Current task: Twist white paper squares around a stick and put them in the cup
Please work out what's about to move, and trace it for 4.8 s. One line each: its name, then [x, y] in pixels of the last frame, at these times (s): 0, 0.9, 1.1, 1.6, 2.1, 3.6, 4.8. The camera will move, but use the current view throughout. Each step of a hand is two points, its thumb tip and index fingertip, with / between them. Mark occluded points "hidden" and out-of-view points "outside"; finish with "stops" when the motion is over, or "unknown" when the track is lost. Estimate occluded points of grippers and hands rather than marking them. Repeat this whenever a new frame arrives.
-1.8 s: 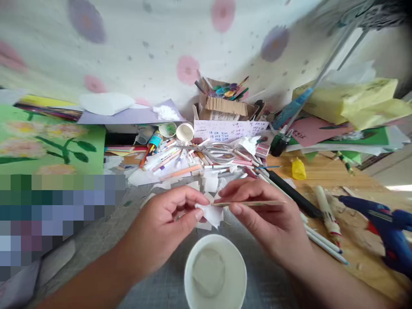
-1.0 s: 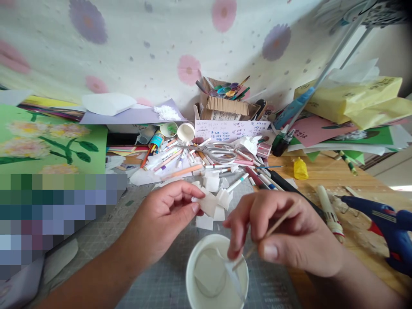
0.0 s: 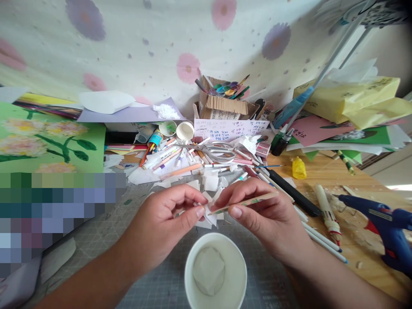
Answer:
left hand: [206, 207]/[208, 206] [203, 197]/[209, 207] [205, 202]/[211, 207] [208, 207]/[208, 205] [209, 207]/[208, 207] [203, 209]/[206, 201] [198, 204]/[208, 208]
right hand: [226, 208]/[232, 209] [225, 204]/[231, 206] [230, 202]/[234, 202] [228, 205]/[233, 208] [223, 211]/[230, 213] [220, 214]/[227, 217] [221, 206]/[225, 214]

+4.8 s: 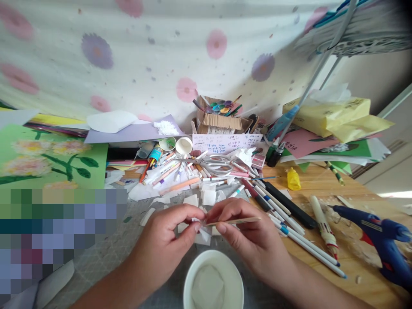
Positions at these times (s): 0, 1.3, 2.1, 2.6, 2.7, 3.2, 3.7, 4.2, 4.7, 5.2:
flat wooden stick: [233, 221] [241, 216] [238, 218] [238, 218] [240, 217] [240, 217] [241, 222] [241, 220] [239, 226] [238, 221]
left hand: [197, 219]/[207, 223] [199, 226]/[207, 222] [201, 224]/[209, 223] [199, 225]/[209, 223] [201, 223]/[209, 223] [201, 224]/[210, 223] [206, 224]/[208, 222] [208, 227]/[209, 220] [203, 223]/[207, 219] [206, 227]/[207, 219]
right hand: [217, 222]/[222, 230] [222, 221]/[229, 224] [220, 223]/[228, 226] [222, 221]/[228, 224] [226, 220]/[231, 224] [222, 220]/[229, 224] [219, 226]/[225, 233] [222, 223]/[228, 227] [219, 228]/[223, 239] [221, 223]/[226, 229]

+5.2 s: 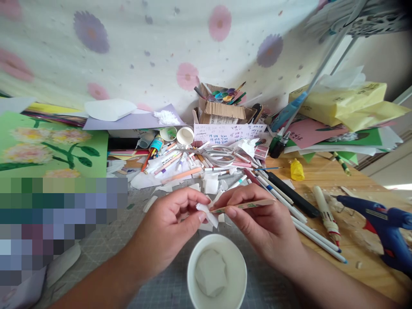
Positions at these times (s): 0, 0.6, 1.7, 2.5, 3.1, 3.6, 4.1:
flat wooden stick: [242, 206] [239, 204] [270, 181] [246, 203] [247, 197] [244, 201] [246, 208]
stack of white paper squares: [207, 215] [208, 216] [205, 205] [206, 213] [207, 214] [208, 219] [206, 215]
thin white paper square: hidden hidden [229, 194] [216, 274] stops
left hand: [209, 213]/[210, 205] [207, 208]/[210, 203] [202, 205]/[206, 200] [204, 207]/[208, 205] [205, 210]/[208, 207] [206, 211]/[206, 216] [204, 207]/[208, 199]
right hand: [224, 208]/[230, 213] [221, 208]/[227, 209] [264, 180]/[269, 188] [230, 205]/[235, 208] [232, 199]/[234, 201] [229, 204]/[233, 207] [228, 211]/[236, 215]

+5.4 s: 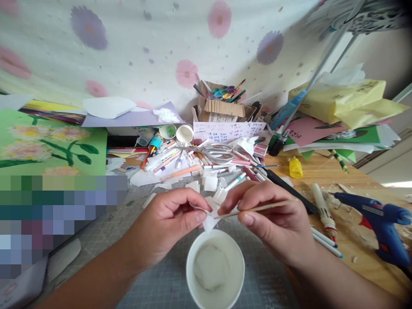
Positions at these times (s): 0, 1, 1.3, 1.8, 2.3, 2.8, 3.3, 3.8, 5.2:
flat wooden stick: [254, 209] [249, 207] [248, 207] [247, 208] [246, 209] [246, 210] [247, 210] [253, 211] [252, 199]
stack of white paper squares: [210, 218] [207, 221] [208, 220] [206, 225] [205, 226] [205, 227] [206, 227] [208, 222] [213, 222]
left hand: [209, 216]/[210, 220] [210, 209]/[204, 218] [211, 212]/[203, 220] [208, 219]/[201, 221] [208, 217]/[200, 220] [208, 219]/[199, 220] [209, 221]/[200, 223] [209, 216]/[202, 219] [206, 218]/[223, 218]
right hand: [236, 219]/[241, 220] [235, 218]/[235, 215] [237, 219]/[237, 216] [234, 218]/[235, 218] [236, 221]/[234, 218] [234, 219]/[232, 218] [234, 219]/[234, 216] [228, 219]/[232, 222] [234, 204]/[237, 205]

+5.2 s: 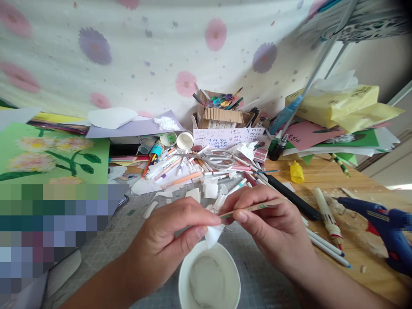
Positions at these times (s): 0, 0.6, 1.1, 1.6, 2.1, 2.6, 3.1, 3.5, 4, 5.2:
flat wooden stick: [251, 209] [250, 209] [259, 193] [256, 201] [256, 196] [261, 184] [257, 242] [250, 243] [248, 234] [253, 216]
stack of white paper squares: [213, 232] [213, 232] [212, 217] [211, 221] [206, 214] [205, 212] [205, 254] [199, 255] [185, 251] [202, 216]
thin white paper square: hidden hidden hidden hidden [213, 199] [223, 199] [218, 287] [221, 268] [212, 255] [207, 282]
left hand: [207, 227]/[224, 227] [208, 228]/[223, 231] [201, 221]/[217, 233] [206, 222]/[214, 211] [196, 215]/[208, 225] [195, 213]/[207, 223] [197, 251]/[209, 269] [199, 248]/[201, 251] [196, 228]/[197, 237] [199, 209]/[196, 218]
right hand: [234, 214]/[236, 215] [229, 215]/[234, 216] [246, 194]/[249, 195] [243, 203]/[246, 201] [244, 195]/[246, 196] [253, 180]/[257, 184] [246, 267]/[254, 266] [234, 264]/[244, 271] [230, 251]/[240, 259] [241, 220]/[241, 217]

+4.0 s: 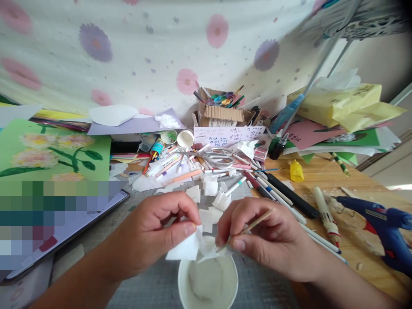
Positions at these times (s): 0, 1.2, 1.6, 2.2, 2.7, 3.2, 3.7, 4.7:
flat wooden stick: [246, 229] [251, 212] [246, 216] [243, 211] [243, 208] [248, 209] [245, 211] [245, 204]
stack of white paper squares: [185, 245] [201, 212] [201, 210] [199, 210] [202, 211] [205, 217] [206, 219] [202, 214]
thin white paper square: [211, 249] [206, 274] stops
left hand: [195, 224]/[196, 232] [199, 205]/[196, 214] [207, 214]/[202, 207] [205, 210]/[198, 222] [205, 205]/[200, 220] [207, 212]/[202, 227] [210, 214]/[202, 228] [207, 215]/[203, 211]
right hand: [228, 245]/[238, 253] [239, 216]/[239, 213] [234, 224]/[233, 221] [233, 216]/[233, 215] [234, 211]/[236, 211] [236, 214]/[237, 212] [234, 215]/[235, 217] [232, 206]/[234, 208]

